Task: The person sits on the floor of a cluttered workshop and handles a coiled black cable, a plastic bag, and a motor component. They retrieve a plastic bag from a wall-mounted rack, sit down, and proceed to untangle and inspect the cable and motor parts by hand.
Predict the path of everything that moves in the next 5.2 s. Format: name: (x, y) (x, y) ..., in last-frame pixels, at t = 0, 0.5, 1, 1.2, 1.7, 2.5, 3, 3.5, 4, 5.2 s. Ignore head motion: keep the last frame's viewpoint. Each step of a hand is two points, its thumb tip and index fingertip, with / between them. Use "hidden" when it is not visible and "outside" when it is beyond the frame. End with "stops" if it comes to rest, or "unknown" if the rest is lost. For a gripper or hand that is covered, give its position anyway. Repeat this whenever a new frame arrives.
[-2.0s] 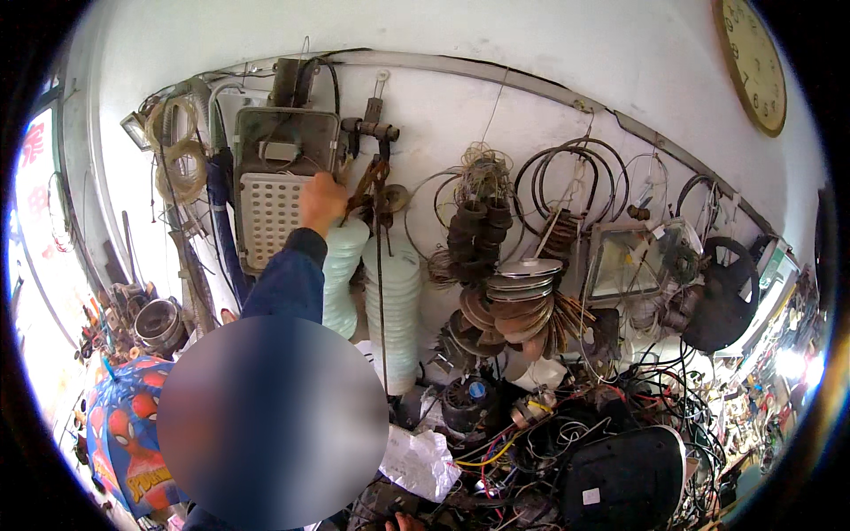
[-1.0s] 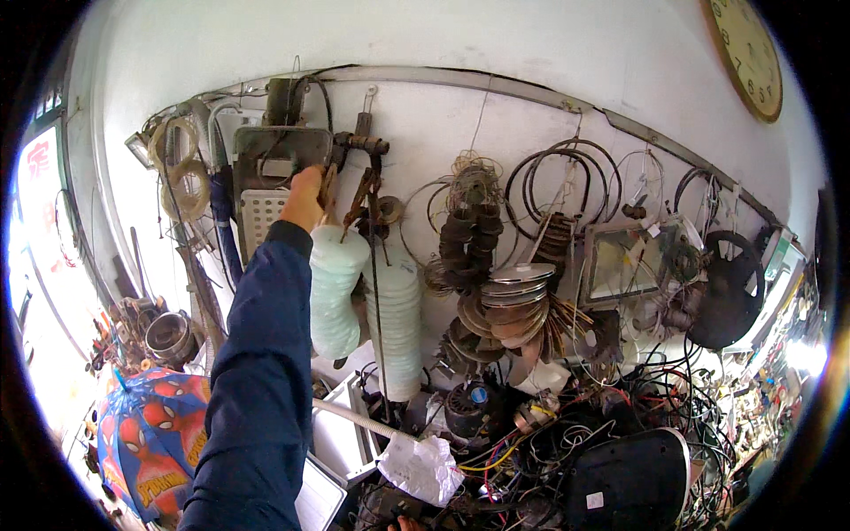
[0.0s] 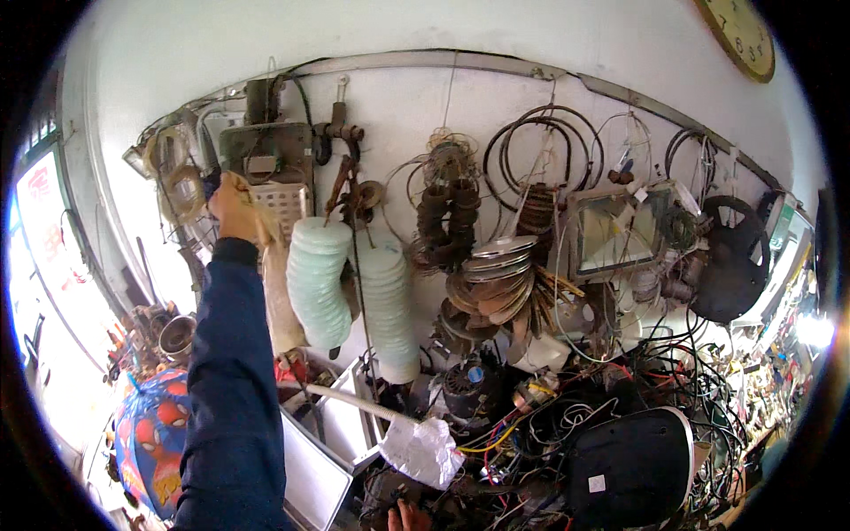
translucent plastic bag: (278, 292) (148, 423) hidden hidden hidden hidden hidden hidden hidden (82, 446)
right hand: (372, 530)/(392, 510) (381, 527)/(398, 508) (386, 502)/(402, 486) outside/(411, 514) outside outside outside unknown

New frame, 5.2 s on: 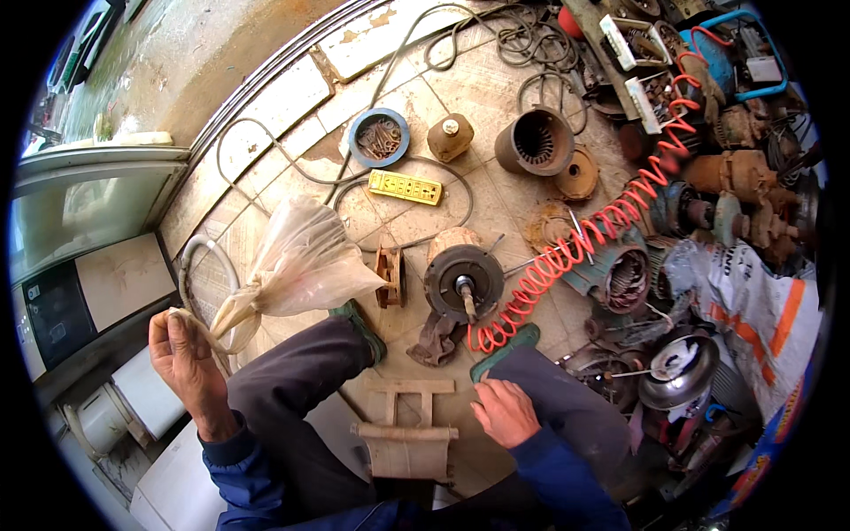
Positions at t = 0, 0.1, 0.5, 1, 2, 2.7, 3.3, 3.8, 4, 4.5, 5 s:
translucent plastic bag: (299, 265) (312, 261) (317, 390) (383, 441) (396, 363) (397, 369) (396, 394) (374, 439) (366, 451) (370, 422) (359, 391)
coiled bundle of dark rubber rings: hidden hidden hidden hidden hidden hidden hidden hidden hidden (340, 445) (367, 377)
left hand: (171, 314)/(178, 316) (190, 320)/(195, 319) (200, 384)/(207, 383) (332, 458)/(339, 454) (389, 375)/(393, 365) (376, 363)/(376, 352) (342, 370)/(346, 364) (306, 432)/(307, 424) (321, 447)/(323, 432) (292, 444)/(302, 419) (285, 441)/(296, 418)
right hand: (475, 406)/(480, 391) (477, 401)/(482, 383) (471, 418)/(477, 407) (399, 419)/(412, 396) (407, 385)/(414, 379) (422, 388)/(418, 379) (444, 392)/(442, 384) (506, 472)/(495, 468) (410, 456)/(404, 446) (438, 453)/(444, 451) (373, 371)/(373, 365)

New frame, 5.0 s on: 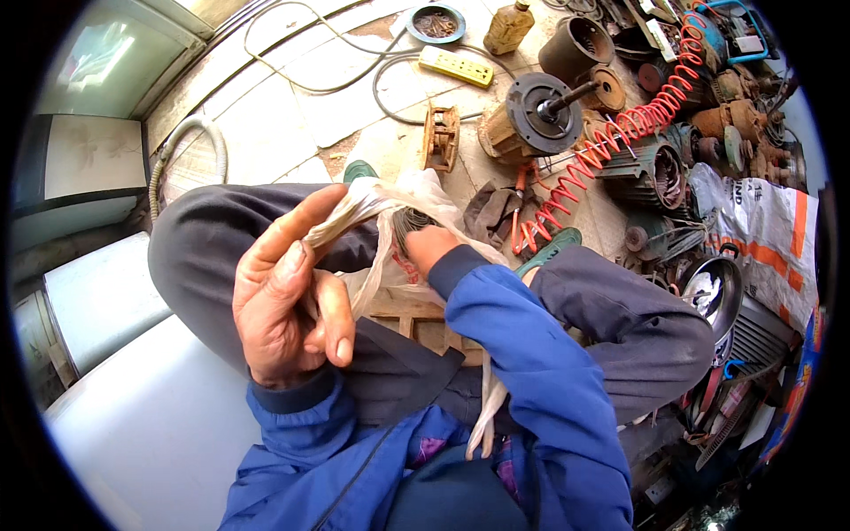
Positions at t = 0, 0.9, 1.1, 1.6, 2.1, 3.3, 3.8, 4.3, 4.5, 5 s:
translucent plastic bag: (412, 226) (427, 217) (425, 214) (427, 222) (432, 215) (414, 197) (436, 215) (433, 218) (429, 210) (427, 206)
coiled bundle of dark rubber rings: (414, 223) hidden hidden hidden (418, 227) (427, 230) (441, 225) (428, 236) (418, 238) hidden
left hand: (282, 247)/(325, 191) (269, 255)/(289, 190) (267, 251)/(284, 182) (263, 245)/(278, 184) (262, 235)/(265, 175) (298, 221)/(311, 139) (286, 222)/(296, 168) (290, 228)/(312, 173) (284, 231)/(304, 174) (293, 207)/(296, 163)
right hand: (405, 249)/(406, 241) (407, 217)/(409, 208) (403, 217)/(405, 208) (405, 220)/(407, 209) (432, 223)/(433, 210) (423, 206)/(424, 192) (483, 252)/(483, 234) (473, 265)/(472, 262) (422, 219)/(420, 216) (439, 213)/(437, 208)

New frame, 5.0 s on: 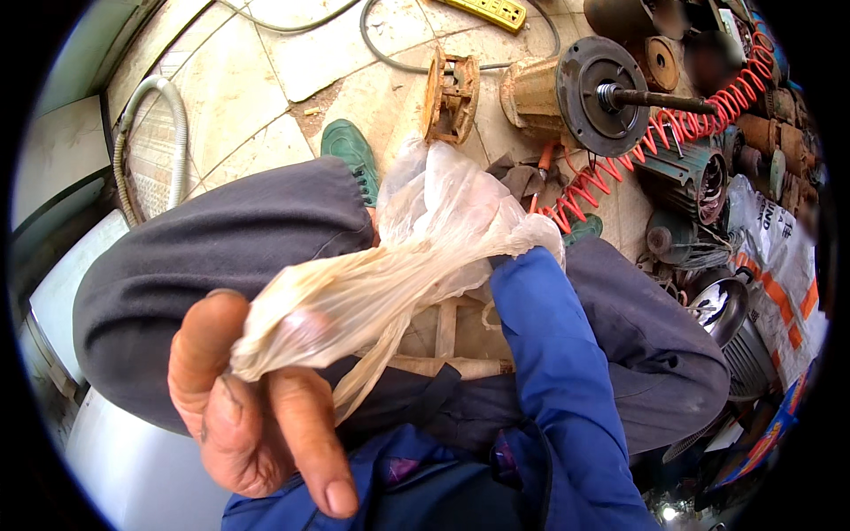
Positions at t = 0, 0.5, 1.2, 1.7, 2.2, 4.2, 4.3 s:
translucent plastic bag: (432, 226) (440, 227) (430, 370) (445, 395) (475, 384) (467, 214) (460, 216)
coiled bundle of dark rubber rings: hidden hidden (490, 267) (489, 286) (490, 285) (522, 258) (520, 258)
left hand: (204, 376)/(198, 245) (209, 373)/(199, 244) (221, 381)/(217, 256) (201, 407)/(163, 281) (223, 419)/(173, 289) (510, 209)/(515, 191) (507, 206)/(512, 189)
right hand: (446, 197)/(444, 188) (449, 197)/(448, 184) (514, 288)/(542, 276) (528, 297)/(543, 272) (529, 299)/(535, 284) (532, 269)/(555, 260) (534, 267)/(557, 259)

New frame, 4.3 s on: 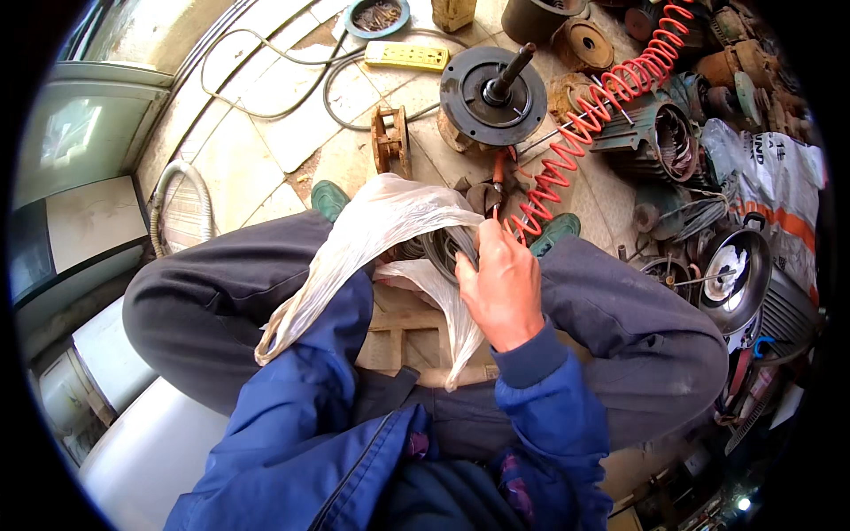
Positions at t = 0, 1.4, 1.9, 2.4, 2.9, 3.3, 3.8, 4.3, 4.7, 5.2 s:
translucent plastic bag: (398, 228) (345, 261) (346, 256) (346, 256) (359, 258) (342, 263) (332, 267) (340, 259) stops
coiled bundle of dark rubber rings: (449, 251) (406, 268) (417, 268) (418, 266) (428, 285) (411, 286) (398, 293) (403, 294) (407, 291) (414, 285)
left hand: (433, 212)/(442, 198) (397, 276)/(410, 262) (404, 279)/(420, 267) (392, 273)/(403, 268) (386, 271)/(410, 279) (378, 270)/(409, 255) (343, 288)/(374, 294) (349, 289)/(383, 296) (359, 290)/(397, 289) (367, 282)/(404, 283)
right hand: (466, 258)/(484, 245) (427, 304)/(432, 283) (433, 286)/(450, 245) (421, 299)/(445, 246) (439, 281)/(461, 239) (407, 321)/(421, 277) (490, 273)/(487, 265) (460, 292)/(476, 281) (447, 283)/(464, 270) (471, 265)/(470, 260)

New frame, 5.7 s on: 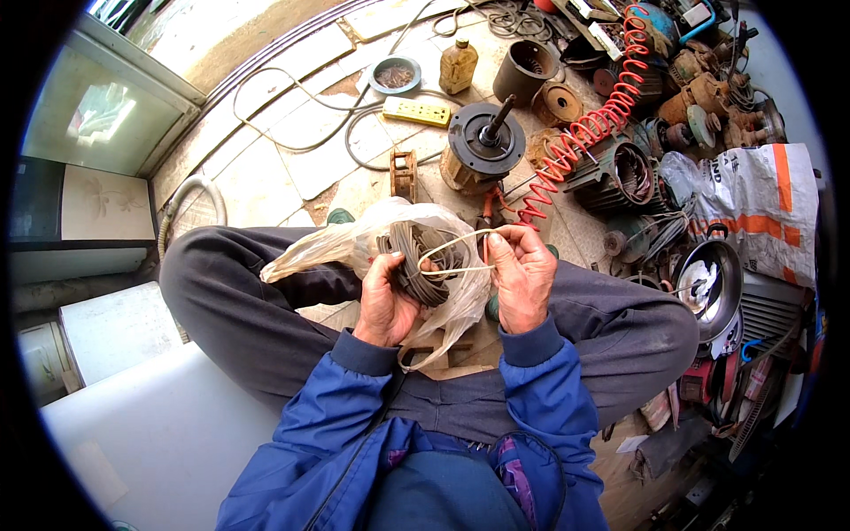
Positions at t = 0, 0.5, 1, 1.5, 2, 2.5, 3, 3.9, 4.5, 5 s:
translucent plastic bag: (379, 236) (379, 235) (382, 236) (385, 236) (384, 234) (382, 236) (377, 237) (379, 238) (380, 238) (411, 254)
coiled bundle of dark rubber rings: (414, 263) (415, 264) (420, 261) (421, 262) (422, 263) (430, 262) (430, 261) (447, 251) (443, 251) (474, 246)
single thin black rubber ring: hidden hidden hidden hidden hidden hidden hidden hidden (418, 243) (390, 251)
left hand: (398, 255)/(419, 244) (396, 252)/(423, 245) (400, 252)/(428, 244) (399, 252)/(429, 245) (400, 251)/(431, 245) (403, 248)/(438, 239) (401, 245)/(437, 233) (417, 249)/(430, 240) (427, 252)/(433, 243) (375, 235)/(385, 221)
right hand: (492, 238)/(491, 236) (498, 234)/(494, 231) (499, 229)/(496, 230) (499, 230)/(497, 231) (504, 229)/(499, 230) (494, 231)/(492, 228) (457, 258)/(465, 246) (471, 253)/(468, 248) (479, 248)/(470, 244) (528, 232)/(509, 226)

